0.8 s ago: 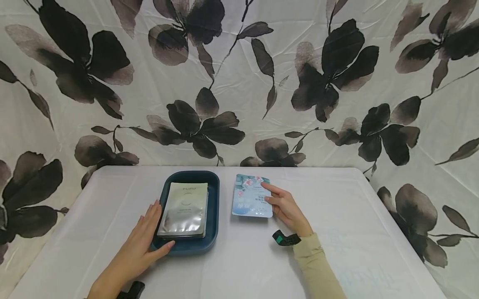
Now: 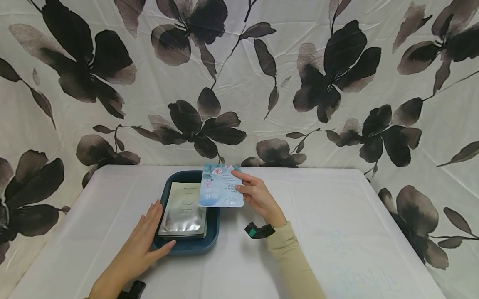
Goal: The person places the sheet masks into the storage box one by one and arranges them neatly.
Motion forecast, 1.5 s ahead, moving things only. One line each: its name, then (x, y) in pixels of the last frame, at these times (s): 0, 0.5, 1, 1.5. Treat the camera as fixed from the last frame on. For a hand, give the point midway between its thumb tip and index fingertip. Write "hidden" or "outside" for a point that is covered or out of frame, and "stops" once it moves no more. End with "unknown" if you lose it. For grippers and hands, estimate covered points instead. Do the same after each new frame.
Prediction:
blue floral sheet mask packet: (222, 186) (193, 195) (185, 205) (185, 206)
right hand: (228, 179) (202, 187) (190, 195) (189, 193)

